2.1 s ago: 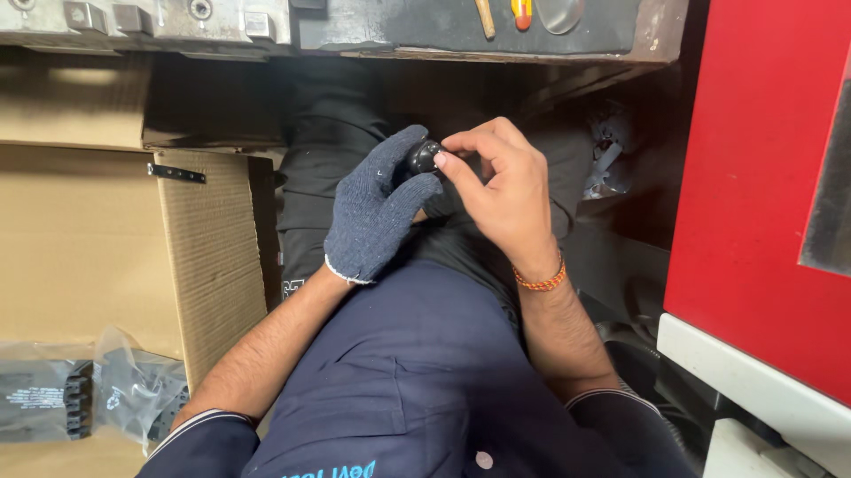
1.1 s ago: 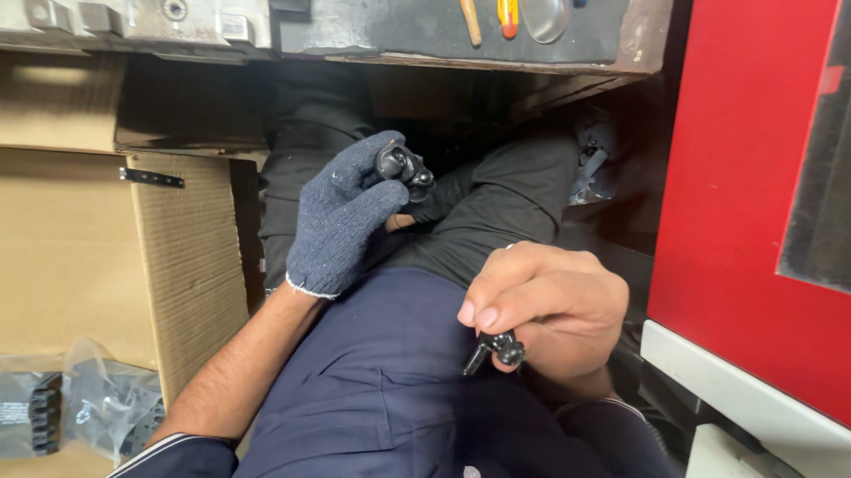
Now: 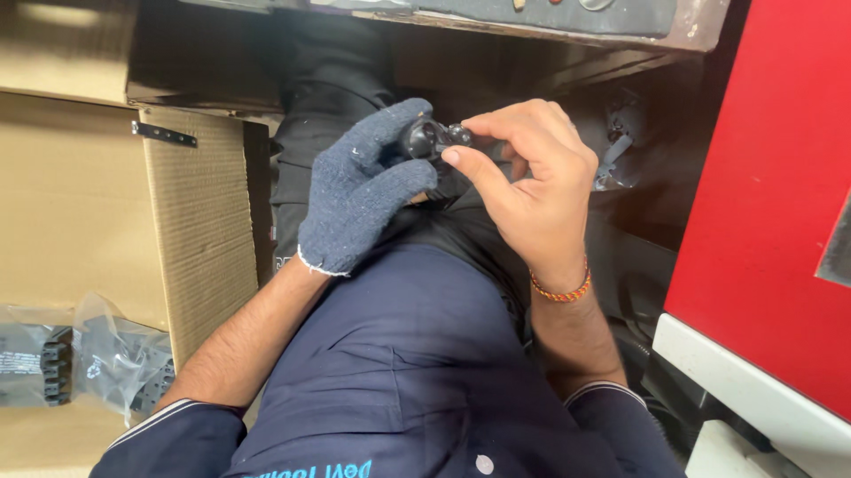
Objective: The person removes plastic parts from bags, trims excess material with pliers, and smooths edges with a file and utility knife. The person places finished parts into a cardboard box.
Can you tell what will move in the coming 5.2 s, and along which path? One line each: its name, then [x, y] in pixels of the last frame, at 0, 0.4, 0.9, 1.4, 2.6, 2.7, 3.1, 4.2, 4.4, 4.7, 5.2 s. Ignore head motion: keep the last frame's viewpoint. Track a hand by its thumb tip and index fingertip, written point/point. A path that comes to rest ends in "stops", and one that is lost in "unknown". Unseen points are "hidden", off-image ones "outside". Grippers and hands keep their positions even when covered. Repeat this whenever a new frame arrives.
black earbud case: [428, 139] [428, 143] [420, 135] [419, 129] [422, 130] [424, 130] [425, 131] [440, 133] [445, 138] [464, 130] hidden
clear oval case lid: [596, 4] [596, 4] [596, 4] [596, 4] [552, 66] [516, 97] [462, 114] [449, 130] [452, 133] [470, 126] hidden
left hand: [427, 173]/[420, 108] [428, 174]/[421, 107] [405, 152]/[419, 101] [404, 146]/[415, 101] [409, 144]/[420, 103] [411, 144]/[422, 103] [415, 142]/[424, 105] [427, 146]/[436, 111] [435, 148]/[443, 126] [457, 147]/[455, 111] [455, 125]/[462, 89]
right hand: [455, 152]/[475, 131] [458, 161]/[487, 120] [529, 146]/[528, 132] [480, 153]/[492, 131] [547, 87]/[574, 52] [520, 114]/[546, 74] [459, 135]/[480, 91] [436, 169]/[464, 105] [437, 174]/[466, 110] [454, 148]/[479, 112] [483, 63]/[497, 60]

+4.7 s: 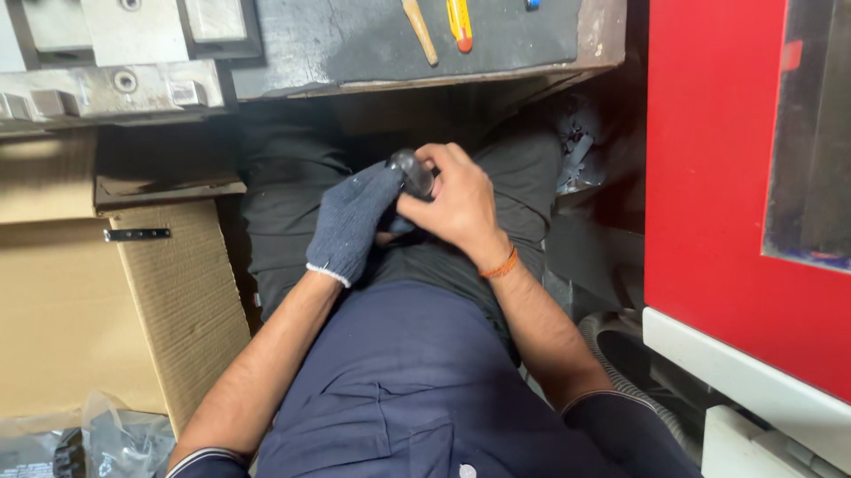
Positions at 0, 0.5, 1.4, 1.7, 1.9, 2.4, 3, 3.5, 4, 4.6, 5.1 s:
left hand: [405, 194]/[398, 161] [401, 173]/[401, 141] [396, 186]/[390, 161] [393, 183]/[388, 157] [387, 169]/[386, 141] [400, 144]/[398, 100] [392, 154]/[398, 112] [378, 139]/[390, 96] [411, 126]/[421, 104] [419, 111]/[413, 74] unknown
right hand: [407, 192]/[423, 156] [435, 98]/[448, 92] [446, 90]/[475, 74] [447, 89]/[461, 73] [430, 109]/[433, 104] [358, 29]/outside [429, 90]/[334, 118] [424, 97]/[355, 124] [392, 91]/[359, 105] [378, 99]/[372, 103] outside

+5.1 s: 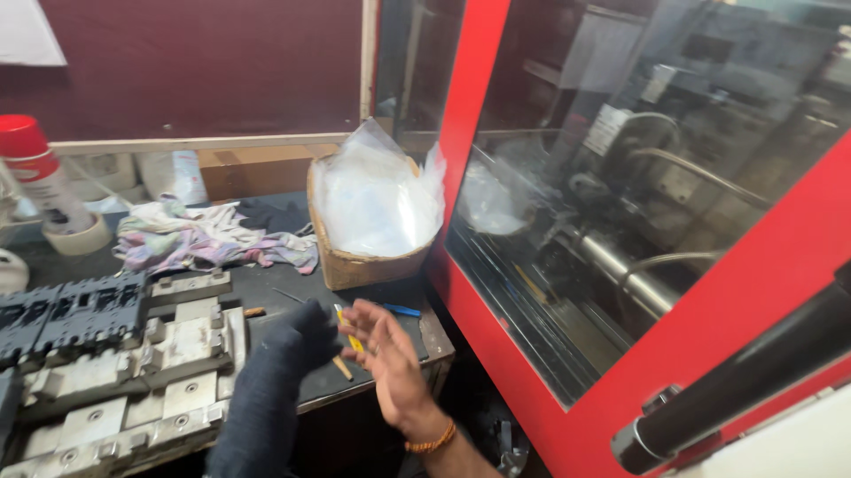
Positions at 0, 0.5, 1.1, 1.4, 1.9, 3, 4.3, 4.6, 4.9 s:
grey molded plastic housing: hidden [275, 385] outside outside outside [329, 373] [347, 361] [346, 360] [319, 358]
blue-handled cutting pliers: [398, 309] [398, 309] [398, 309] [398, 309] [398, 309] [365, 475] [342, 405] [357, 409] [372, 445]
left hand: [286, 391]/[320, 356] [251, 385]/[257, 358] outside outside outside [354, 371]/[320, 387] [369, 363]/[345, 368] [362, 362]/[338, 366] [337, 366]/[308, 374]
right hand: [383, 321]/[355, 307] [346, 382]/[311, 375] outside [379, 424]/[382, 411] [355, 378]/[351, 354] outside [364, 446]/[369, 396] [368, 438]/[370, 397] outside/[380, 442]

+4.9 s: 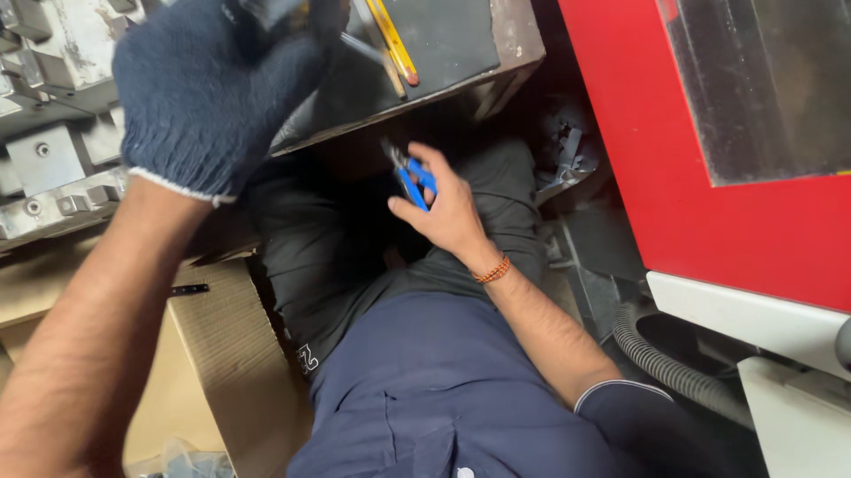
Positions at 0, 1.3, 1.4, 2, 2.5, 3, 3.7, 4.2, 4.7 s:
grey molded plastic housing: [286, 20] [319, 30] [320, 31] [326, 26] [322, 6] [326, 17] [332, 241] [340, 244] [306, 113]
blue-handled cutting pliers: [410, 177] [367, 159] [354, 152] [340, 133] [492, 163] [499, 159] outside outside outside
flat file with wooden handle: [386, 57] [386, 57] [386, 57] [386, 57] [386, 57] [386, 57] [386, 57] [361, 18] [394, 206]
left hand: [327, 41]/[277, 55] [361, 37]/[314, 19] [362, 33]/[314, 24] [370, 39]/[321, 36] [364, 17]/outside [378, 45]/[316, 13] [297, 230]/[312, 222] [309, 239]/[328, 219] [345, 133]/[304, 99]
right hand: [396, 204]/[416, 152] [354, 183]/[371, 117] [344, 174]/[356, 106] [341, 157]/[343, 95] [486, 155]/[483, 135] [486, 167]/[496, 146] [407, 14]/outside [381, 47]/[398, 50] [407, 210]/[408, 229]

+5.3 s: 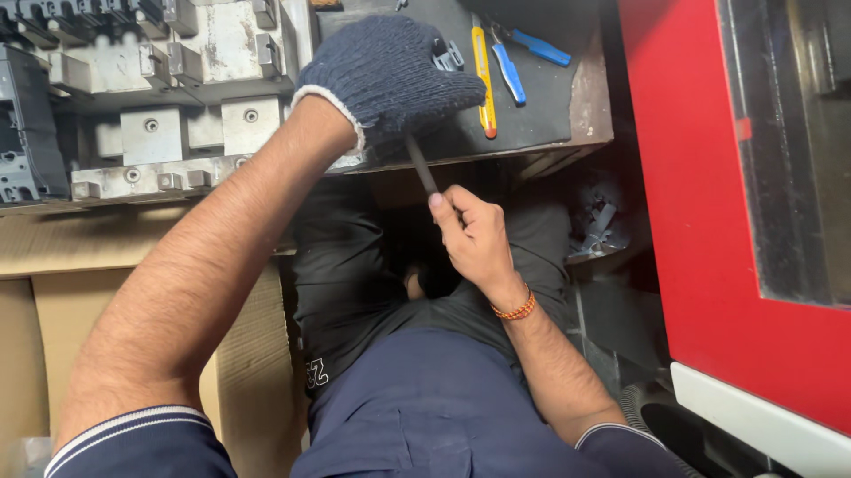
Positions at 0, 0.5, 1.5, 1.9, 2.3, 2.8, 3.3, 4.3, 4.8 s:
grey molded plastic housing: [439, 69] [440, 71] [442, 68] [426, 85] [442, 93] [435, 89] [422, 88] [443, 93] [438, 84]
flat file with wooden handle: [425, 177] [420, 163] [425, 169] [429, 243] [431, 239] [428, 240] [437, 213] [443, 179] [432, 221]
left hand: [480, 90]/[430, 88] [482, 91]/[430, 96] [478, 92]/[424, 93] [473, 84]/[438, 43] [469, 82]/[428, 74] [454, 80]/[441, 83] [441, 113]/[409, 90] [455, 117]/[417, 117] [456, 113]/[417, 103]
right hand: [436, 195]/[445, 222] [427, 170]/[429, 204] [429, 187]/[435, 218] [435, 251]/[443, 274] [433, 245]/[437, 265] [429, 246]/[436, 264] [440, 230]/[443, 250] [441, 179]/[444, 213] [442, 231]/[450, 257]

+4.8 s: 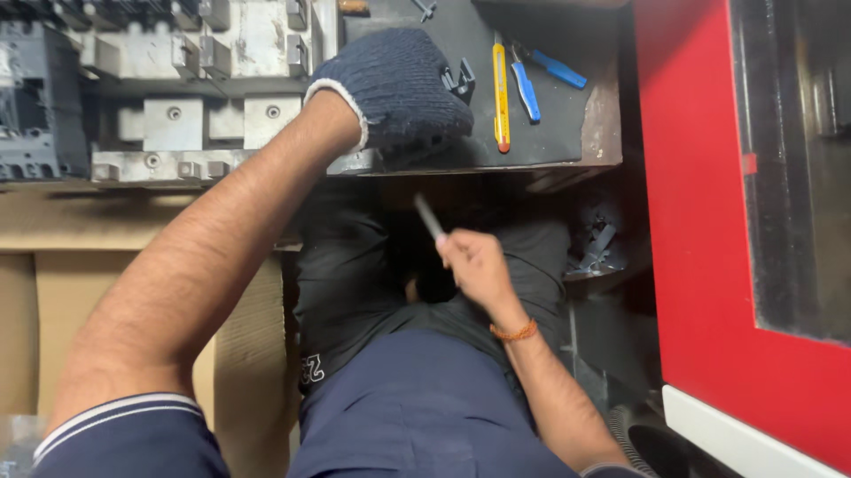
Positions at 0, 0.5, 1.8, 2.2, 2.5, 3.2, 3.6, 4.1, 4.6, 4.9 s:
grey molded plastic housing: [449, 93] [424, 164] [369, 266] [381, 261] [379, 259] [378, 256] [378, 262] [375, 258] [404, 288] [386, 251]
flat file with wooden handle: [433, 226] [454, 243] [447, 170] stops
yellow utility knife: [501, 96] [501, 96] [477, 182] [461, 293] [453, 294] [453, 293] [446, 298] [447, 281] [472, 302] [453, 303]
left hand: [465, 122]/[427, 110] [438, 176]/[424, 135] [346, 252]/[365, 241] [357, 252]/[368, 241] [354, 255]/[360, 244] [368, 268]/[370, 254] [372, 263]/[374, 235] [368, 261]/[365, 230] [357, 254]/[384, 242] [332, 268]/[387, 234]
right hand: [442, 236]/[448, 263] [459, 255]/[451, 268] [474, 193]/[479, 177] [449, 282]/[446, 277] [438, 282]/[437, 279] [436, 283]/[436, 279] [429, 296]/[428, 293] [428, 282]/[434, 287] [445, 294]/[439, 271] [417, 303]/[425, 276]

